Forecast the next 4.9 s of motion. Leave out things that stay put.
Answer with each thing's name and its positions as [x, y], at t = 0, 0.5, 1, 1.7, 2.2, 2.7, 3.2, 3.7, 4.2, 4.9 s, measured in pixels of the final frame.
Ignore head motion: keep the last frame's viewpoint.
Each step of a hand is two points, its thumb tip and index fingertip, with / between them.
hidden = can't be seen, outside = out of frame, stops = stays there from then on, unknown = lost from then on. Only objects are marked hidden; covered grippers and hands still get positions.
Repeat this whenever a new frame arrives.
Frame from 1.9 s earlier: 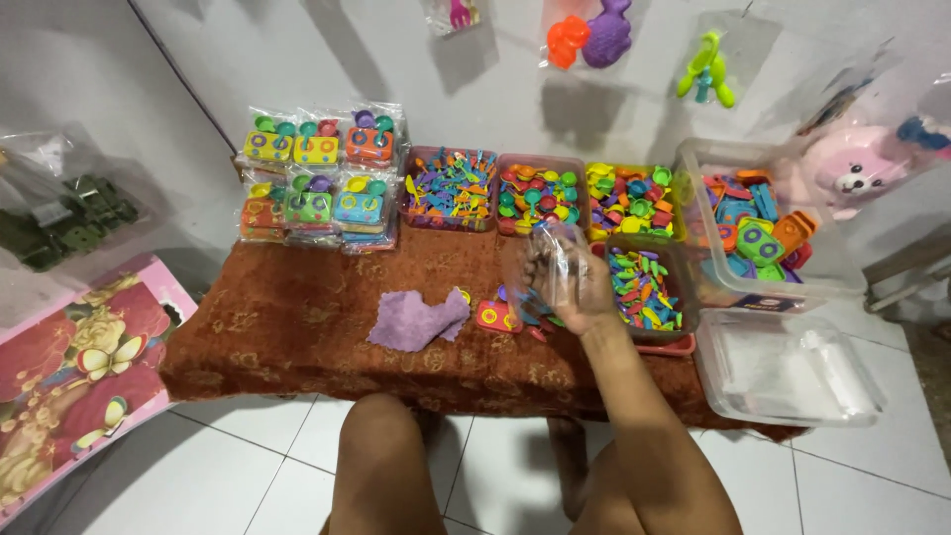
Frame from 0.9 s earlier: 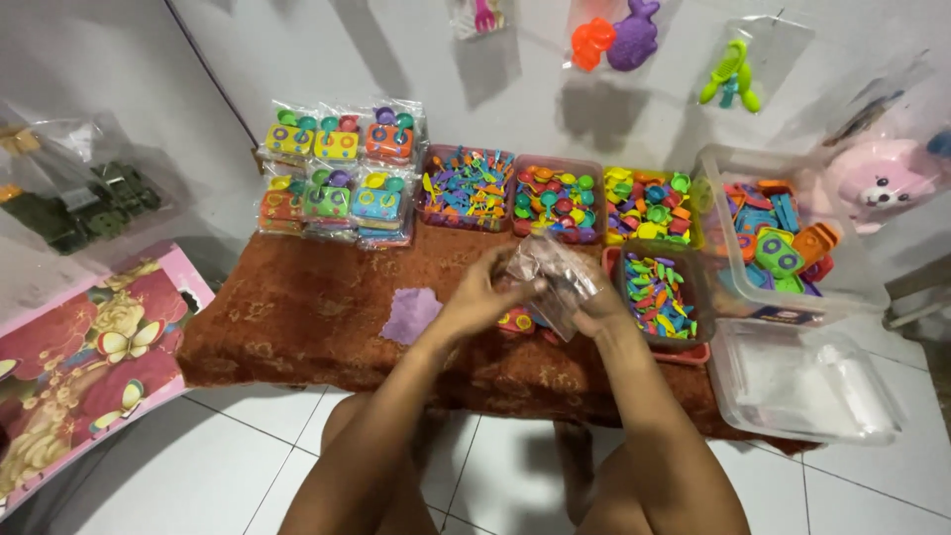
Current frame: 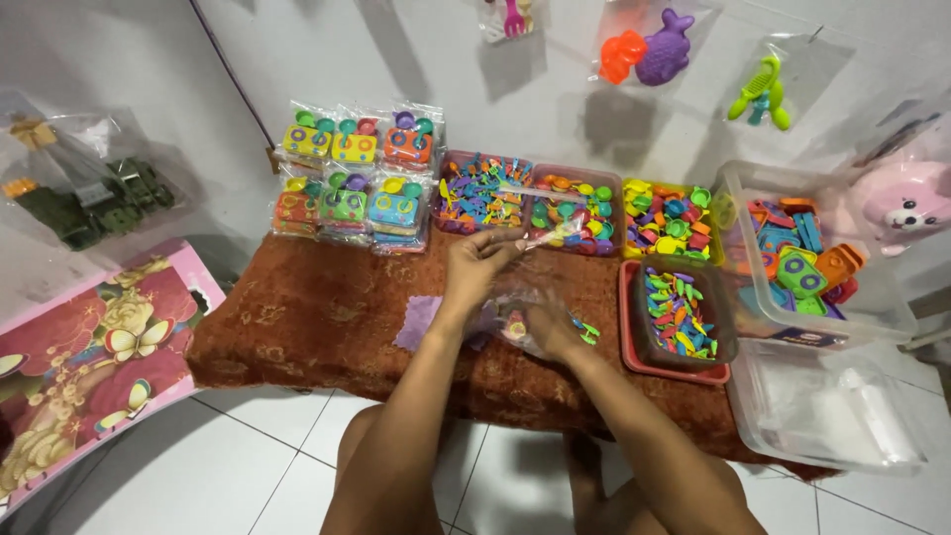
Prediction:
clear plastic bag: [528, 260] [550, 255] [547, 289] [571, 287] [574, 302] [581, 302] [583, 301] [579, 300] [576, 304] [568, 314]
red toy stove: [516, 327] [576, 270] [612, 252] [599, 264] [636, 243] [633, 241] [626, 239] [615, 236] [609, 245] [606, 254]
left hand: [520, 242]/[516, 229] [544, 243]/[541, 239] [556, 261]/[556, 253] [568, 279]/[563, 273] [573, 290]/[569, 285] [579, 293]/[577, 287] [581, 289]/[581, 285] [574, 287]/[574, 280] [576, 281]/[576, 282] [573, 272]/[574, 273]
right hand: [518, 322]/[508, 306] [579, 253]/[595, 230] [626, 243]/[636, 230] [609, 256]/[614, 248] [645, 241]/[667, 211] [648, 241]/[670, 230] [638, 240]/[659, 235] [631, 244]/[649, 252] [624, 254]/[635, 240] [621, 259]/[626, 237]

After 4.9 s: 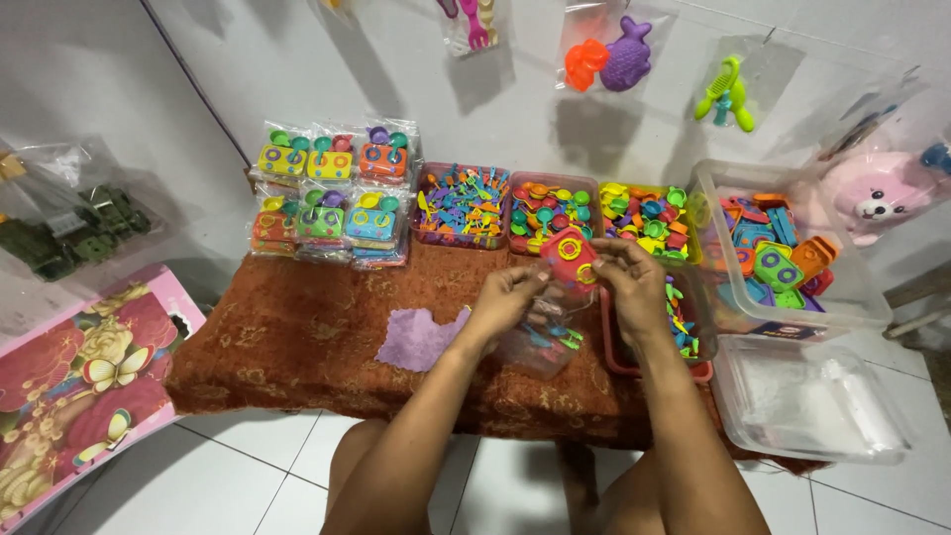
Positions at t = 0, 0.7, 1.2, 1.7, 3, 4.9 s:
clear plastic bag: [545, 320] [541, 324] [551, 321] [551, 316] [538, 297] [551, 284]
red toy stove: [572, 259] [567, 278] [565, 289] [551, 277] [538, 288] [547, 279]
left hand: [548, 278]/[550, 278] [552, 277]/[553, 277] [551, 273]/[550, 256] [528, 255]/[534, 253] [536, 257]/[523, 238] unknown
right hand: [592, 263]/[596, 240] [574, 271]/[580, 258] [572, 271]/[574, 257] [577, 268]/[585, 254] [551, 277]/[552, 272] [587, 245]/[581, 249]

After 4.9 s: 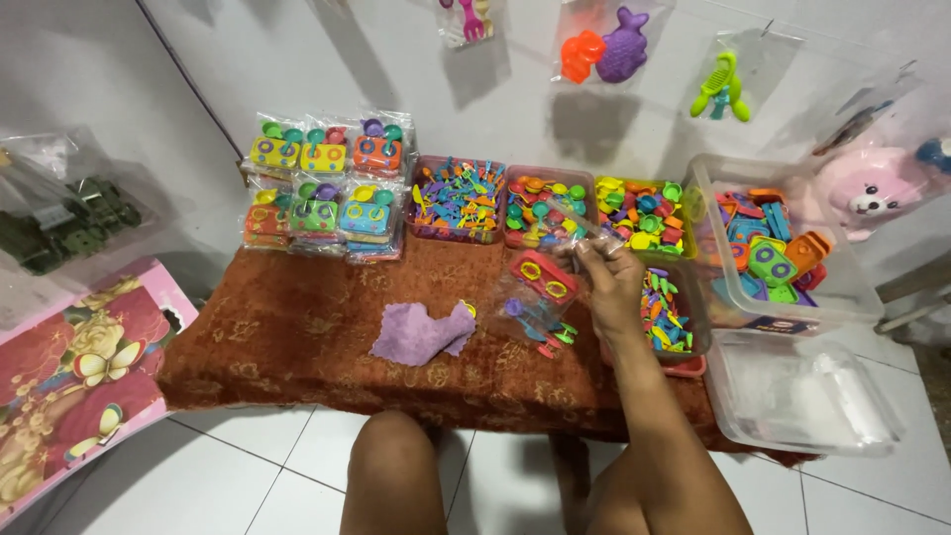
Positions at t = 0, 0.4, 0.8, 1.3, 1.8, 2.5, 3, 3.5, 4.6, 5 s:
clear plastic bag: [547, 282] [544, 277] [554, 289] [536, 269] [497, 253] [530, 284] [558, 316] [559, 323] [584, 289] [575, 285]
red toy stove: [542, 278] [535, 292] [546, 319] [538, 322] [512, 307] [507, 354] [500, 369] [508, 377] [548, 345] [552, 344]
small green toy pieces: [565, 333] [565, 333] [565, 333] [565, 333] [579, 299] [595, 259] [624, 260] [596, 298] [603, 269] [582, 286]
right hand: [583, 243]/[578, 247] [582, 249]/[577, 249] [565, 247]/[564, 252] [564, 269]/[568, 248] [564, 331]/[567, 329] [603, 263]/[607, 250] [624, 256]/[642, 244] [600, 293]/[603, 282] [605, 252]/[597, 245] [604, 252]/[597, 235]

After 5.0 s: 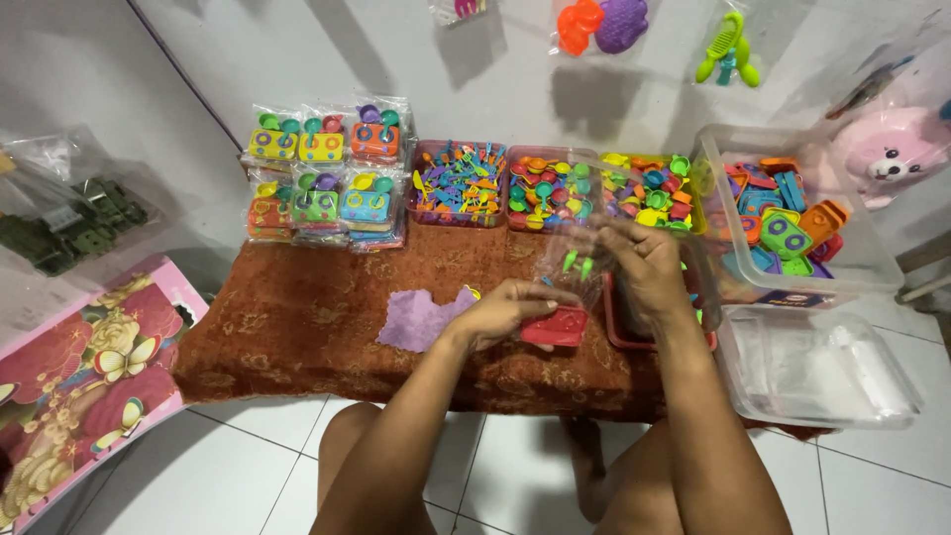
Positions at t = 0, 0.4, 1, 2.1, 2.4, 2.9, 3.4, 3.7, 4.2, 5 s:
clear plastic bag: [574, 265] [568, 261] [567, 250] [550, 235] [526, 252] [483, 252] [517, 277] [548, 299] [559, 298] [559, 282]
red toy stove: [553, 325] [554, 320] [560, 305] [547, 293] [519, 314] [487, 304] [498, 320] [512, 337] [526, 345] [536, 334]
small green toy pieces: [578, 265] [570, 274] [566, 269] [557, 294] [532, 320] [496, 302] [507, 324] [521, 341] [535, 351] [553, 336]
small pink toy pieces: [541, 324] [541, 324] [541, 324] [541, 324] [553, 302] [573, 264] [594, 225] [599, 224] [563, 257] [556, 255]
left hand: [555, 308]/[570, 297] [549, 301]/[561, 284] [547, 288]/[555, 277] [523, 260]/[529, 241] [501, 241]/[505, 225] [483, 230]/[490, 214] [513, 253]/[521, 244] [544, 280]/[555, 272] [556, 288]/[562, 271] [549, 304]/[556, 281]
right hand: [601, 229]/[594, 212] [575, 255]/[574, 244] [571, 258]/[572, 248] [555, 275]/[558, 249] [547, 280]/[551, 252] [539, 325]/[546, 315] [612, 236]/[619, 216] [618, 234]/[635, 222] [581, 252]/[581, 246] [575, 243]/[563, 238]

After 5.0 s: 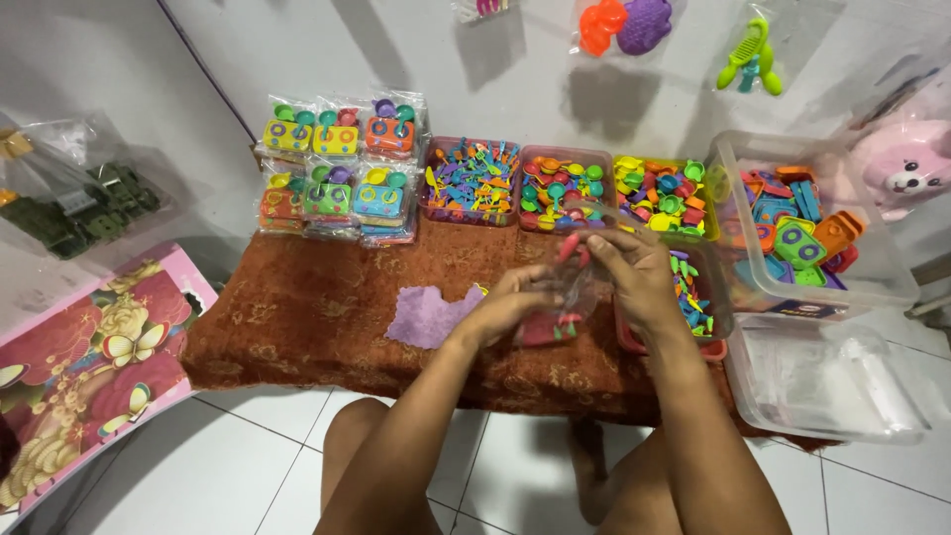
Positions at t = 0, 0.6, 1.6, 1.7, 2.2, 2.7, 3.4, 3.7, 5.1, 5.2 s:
clear plastic bag: [572, 278] [571, 303] [561, 357] [560, 354] [549, 347] [547, 339] [537, 327] [532, 323] [553, 221] [553, 217]
red toy stove: [547, 328] [552, 370] [549, 440] [550, 438] [541, 420] [535, 416] [527, 414] [519, 406] [541, 291] [540, 288]
small green toy pieces: [565, 331] [568, 377] [566, 447] [569, 445] [561, 427] [554, 421] [545, 421] [539, 414] [560, 293] [559, 292]
small pink toy pieces: [574, 250] [573, 261] [543, 384] [541, 382] [535, 379] [528, 383] [516, 376] [517, 372] [544, 255] [545, 256]
left hand: [560, 300]/[568, 277] [544, 359]/[555, 329] [537, 421]/[547, 400] [536, 418]/[546, 397] [519, 407]/[534, 384] [512, 400]/[530, 377] [501, 397]/[523, 368] [496, 387]/[520, 357] [520, 267]/[534, 257] [521, 265]/[535, 257]
right hand: [591, 239]/[579, 234] [586, 248]/[573, 242] [547, 353]/[546, 338] [547, 355]/[544, 337] [538, 378]/[540, 348] [531, 364]/[532, 338] [522, 370]/[521, 340] [526, 381]/[526, 340] [558, 247]/[553, 249] [552, 248]/[547, 253]

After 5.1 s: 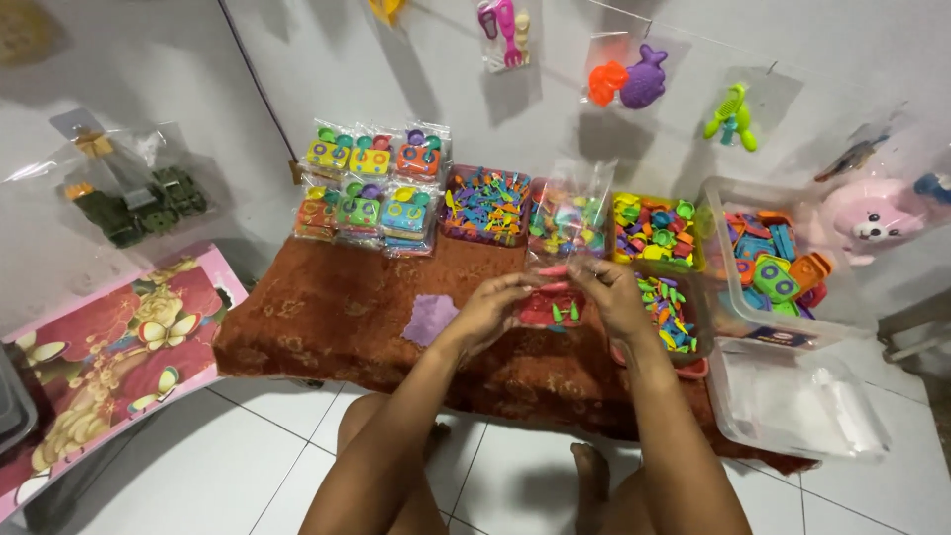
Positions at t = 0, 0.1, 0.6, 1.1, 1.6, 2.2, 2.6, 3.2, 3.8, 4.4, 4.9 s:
clear plastic bag: [562, 250] [562, 246] [563, 249] [558, 252] [561, 246] [554, 261] [541, 269] [493, 255] [500, 261] [513, 270] [538, 294]
red toy stove: [548, 309] [547, 307] [551, 300] [546, 298] [554, 306] [547, 303] [541, 300] [505, 293] [504, 296] [504, 304] [526, 327]
small green toy pieces: [565, 312] [563, 311] [569, 305] [564, 300] [566, 310] [564, 311] [547, 301] [519, 286] [519, 292] [529, 315] [538, 334]
small pink toy pieces: [553, 278] [553, 279] [562, 274] [554, 281] [545, 283] [548, 298] hidden hidden hidden hidden hidden
blue toy utensils: hidden hidden hidden hidden hidden hidden hidden [549, 324] [550, 331] [558, 342] [578, 296]
left hand: [531, 288]/[543, 281] [531, 286]/[544, 281] [537, 282]/[547, 277] [532, 283]/[541, 276] [550, 286]/[549, 272] [552, 279]/[551, 271] [546, 270]/[544, 254] [495, 248]/[499, 230] [492, 244]/[500, 232] [507, 250]/[516, 236] [545, 269]/[555, 255]
right hand: [565, 271]/[560, 273] [560, 272]/[555, 276] [564, 273]/[566, 278] [569, 273]/[567, 273] [565, 272]/[567, 273] [555, 278]/[558, 274] [559, 283]/[564, 272] [552, 327]/[552, 320] [554, 325]/[551, 315] [559, 336]/[561, 329] [595, 272]/[585, 276]

